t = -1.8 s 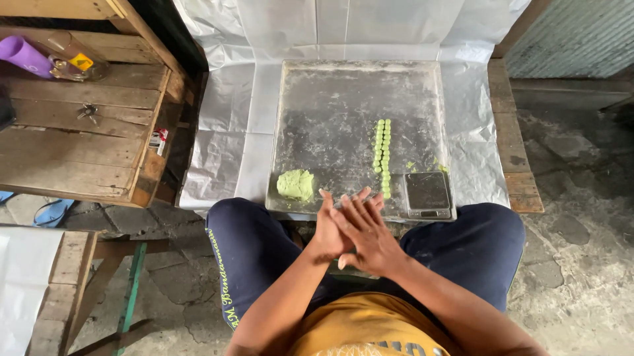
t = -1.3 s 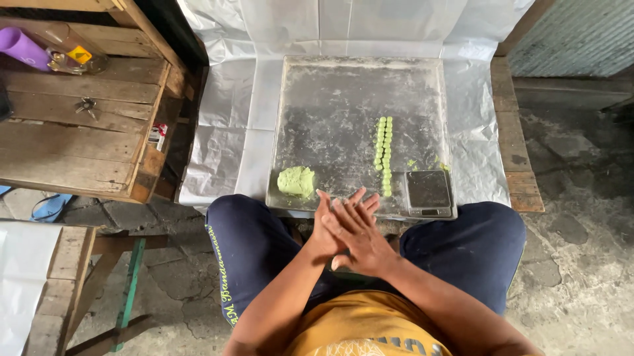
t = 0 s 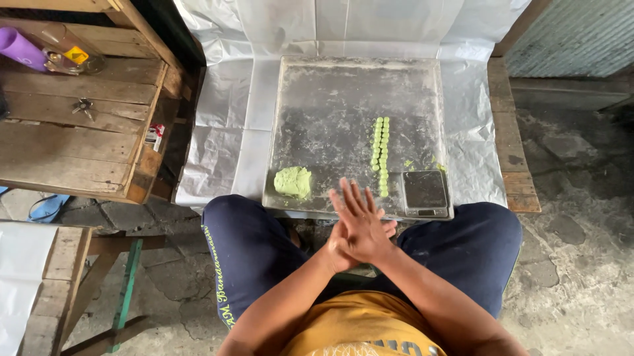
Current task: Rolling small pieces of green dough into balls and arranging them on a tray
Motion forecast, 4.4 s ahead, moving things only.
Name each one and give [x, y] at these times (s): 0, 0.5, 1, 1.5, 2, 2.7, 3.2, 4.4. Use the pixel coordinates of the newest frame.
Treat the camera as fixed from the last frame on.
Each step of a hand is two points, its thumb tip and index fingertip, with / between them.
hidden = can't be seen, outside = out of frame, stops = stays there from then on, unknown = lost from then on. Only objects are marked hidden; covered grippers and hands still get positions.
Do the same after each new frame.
left hand: [320, 212]/[358, 185] [320, 208]/[347, 175] [325, 194]/[369, 196] [320, 194]/[367, 193] [318, 193]/[364, 187] [324, 189]/[366, 186] [329, 206]/[363, 186] [323, 196]/[377, 201]
right hand: [332, 245]/[330, 190] [331, 243]/[337, 187] [332, 243]/[336, 187] [331, 257]/[327, 200] [322, 269]/[316, 211] [332, 243]/[341, 186] [329, 250]/[328, 194] [337, 249]/[339, 190]

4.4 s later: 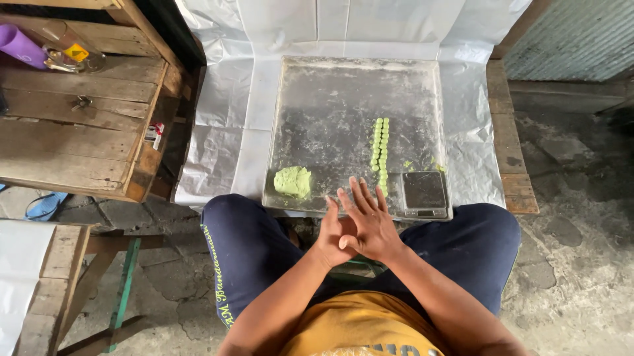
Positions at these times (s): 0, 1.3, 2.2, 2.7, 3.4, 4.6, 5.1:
left hand: [324, 196]/[377, 202] [336, 237]/[330, 193] [343, 198]/[385, 187] [333, 189]/[383, 189] [344, 189]/[389, 193] [338, 198]/[385, 191] [332, 198]/[383, 177]
right hand: [337, 249]/[339, 190] [331, 256]/[330, 189] [345, 244]/[351, 185] [341, 267]/[340, 206] [342, 252]/[347, 191] [343, 251]/[347, 190] [335, 267]/[332, 208]

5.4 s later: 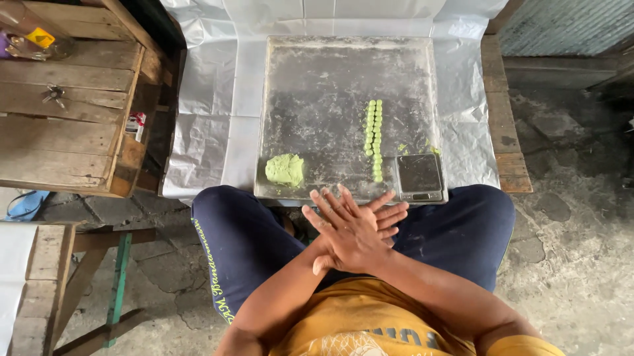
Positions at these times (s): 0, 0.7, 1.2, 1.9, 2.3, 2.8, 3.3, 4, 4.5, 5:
left hand: [306, 256]/[310, 192] [313, 216]/[347, 167] [312, 260]/[315, 187] [349, 192]/[390, 186] [340, 180]/[394, 185] [323, 188]/[376, 184] [322, 207]/[368, 184] [328, 197]/[385, 205] [324, 190]/[369, 178] [314, 192]/[371, 192]
right hand: [318, 270]/[312, 205] [319, 278]/[308, 213] [326, 260]/[318, 188] [325, 282]/[310, 207] [340, 239]/[339, 166] [341, 251]/[336, 179] [339, 274]/[326, 205] [338, 257]/[338, 180] [337, 271]/[330, 197] [338, 282]/[323, 214]

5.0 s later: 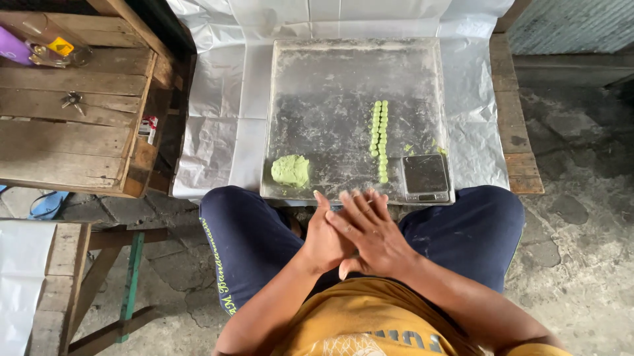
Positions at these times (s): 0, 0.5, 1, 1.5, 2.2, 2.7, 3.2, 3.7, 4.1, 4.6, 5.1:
left hand: [319, 192]/[376, 192] [321, 192]/[379, 193] [332, 195]/[385, 192] [340, 199]/[388, 198] [334, 197]/[385, 190] [324, 185]/[383, 180] [324, 181]/[378, 162] [332, 228]/[357, 165] [309, 162]/[364, 153] [311, 162]/[367, 152] [307, 165]/[355, 154]
right hand: [342, 281]/[327, 213] [332, 298]/[313, 230] [326, 300]/[310, 231] [319, 307]/[302, 228] [331, 293]/[316, 220] [319, 302]/[307, 223] [322, 294]/[307, 212] [364, 245]/[343, 165] [348, 217]/[342, 175] [339, 238]/[336, 190] [341, 241]/[338, 195]

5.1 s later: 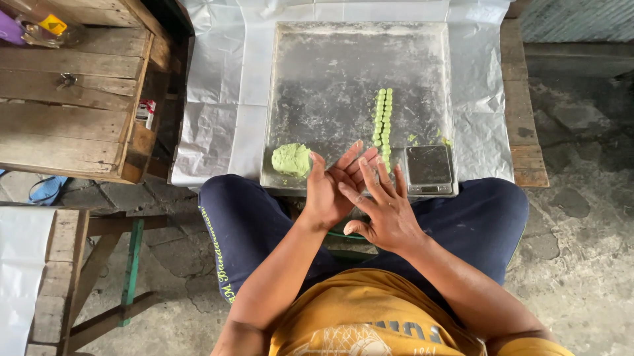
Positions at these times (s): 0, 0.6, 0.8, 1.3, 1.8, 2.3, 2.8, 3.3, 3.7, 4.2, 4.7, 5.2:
large green dough lump: [291, 160] [291, 160] [291, 160] [294, 157] [295, 157] [283, 150] [334, 190] [335, 197] [344, 208] [350, 212] [356, 205] [354, 211]
left hand: [310, 155]/[359, 143] [309, 161]/[330, 154] [308, 144]/[307, 138] [315, 170]/[295, 144] [313, 170]/[298, 144] [279, 142]/[274, 137] [314, 166]/[348, 168] [316, 170]/[343, 174] [332, 182]/[339, 197] [338, 180]/[343, 201] [358, 198]/[354, 176] [349, 188]/[346, 158]
right hand: [343, 233]/[341, 186] [351, 194]/[351, 187] [369, 163]/[373, 161] [379, 151]/[380, 146] [342, 189]/[348, 184] [336, 195]/[341, 192] [328, 191]/[334, 162] [329, 193]/[333, 198] [341, 192]/[347, 203] [364, 168]/[358, 155] [352, 172]/[338, 183] [360, 172]/[350, 198]

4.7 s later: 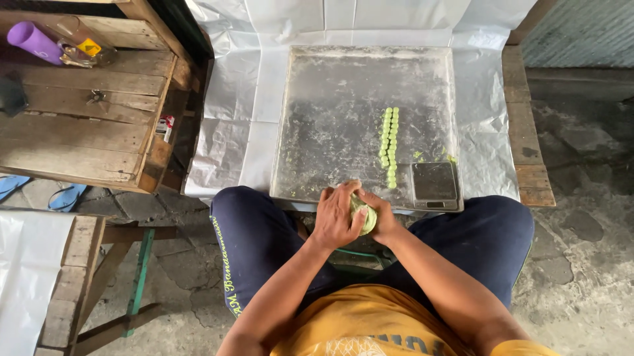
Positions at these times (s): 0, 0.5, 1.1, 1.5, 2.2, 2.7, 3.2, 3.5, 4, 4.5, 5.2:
large green dough lump: [362, 215] [360, 220] [340, 195] [332, 194] [321, 182] [318, 181] [321, 181] [322, 181] [326, 183] [328, 183] [325, 177]
left hand: [364, 210]/[360, 189] [355, 200]/[353, 171] [356, 202]/[340, 179] [337, 185]/[329, 178] [330, 181]/[312, 168] [327, 191]/[314, 168] [336, 188]/[321, 168] [321, 179]/[324, 172] [339, 181]/[334, 174] [334, 192]/[329, 175] [331, 183]/[325, 170]
right hand: [358, 185]/[344, 196] [366, 185]/[356, 210] [361, 194]/[352, 186] [357, 193]/[364, 173] [342, 210]/[344, 191] [341, 213]/[341, 205] [344, 208]/[343, 207] [345, 207]/[343, 202] [346, 213]/[345, 206] [347, 204]/[344, 206] [345, 203]/[346, 207]

